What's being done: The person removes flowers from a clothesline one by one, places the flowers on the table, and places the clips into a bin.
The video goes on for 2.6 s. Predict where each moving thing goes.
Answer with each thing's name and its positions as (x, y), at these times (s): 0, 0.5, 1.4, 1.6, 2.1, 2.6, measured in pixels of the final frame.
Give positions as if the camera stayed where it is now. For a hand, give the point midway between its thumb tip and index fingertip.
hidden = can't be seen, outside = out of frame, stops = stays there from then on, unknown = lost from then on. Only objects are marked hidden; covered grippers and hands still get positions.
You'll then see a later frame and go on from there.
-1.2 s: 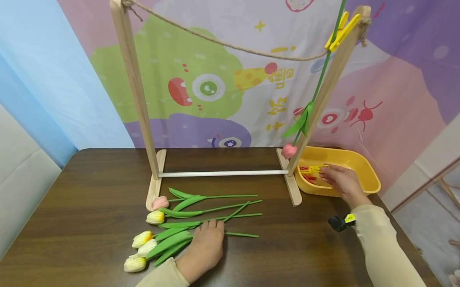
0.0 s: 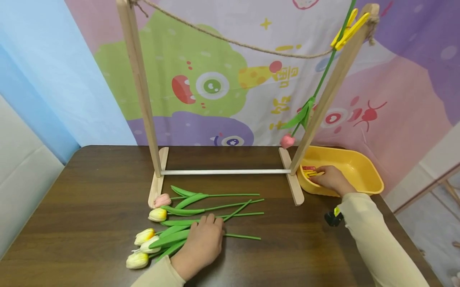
left hand: (220, 227) (222, 217) (249, 167) (260, 154) (295, 111) (319, 83)
right hand: (306, 174) (307, 170) (331, 123) (340, 108) (373, 52) (377, 6)

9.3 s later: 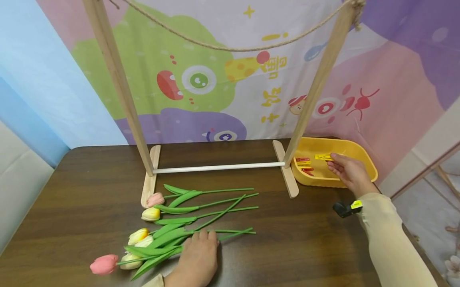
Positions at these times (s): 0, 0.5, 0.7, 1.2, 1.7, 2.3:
deep pink tulip: (176, 250) (176, 253) (176, 255) (176, 260) stops
yellow clothespin: (324, 158) (321, 159) (318, 162) (314, 166) (311, 167) (309, 169)
right hand: (324, 153) (321, 155) (318, 156) (314, 160) (312, 165) (311, 170)

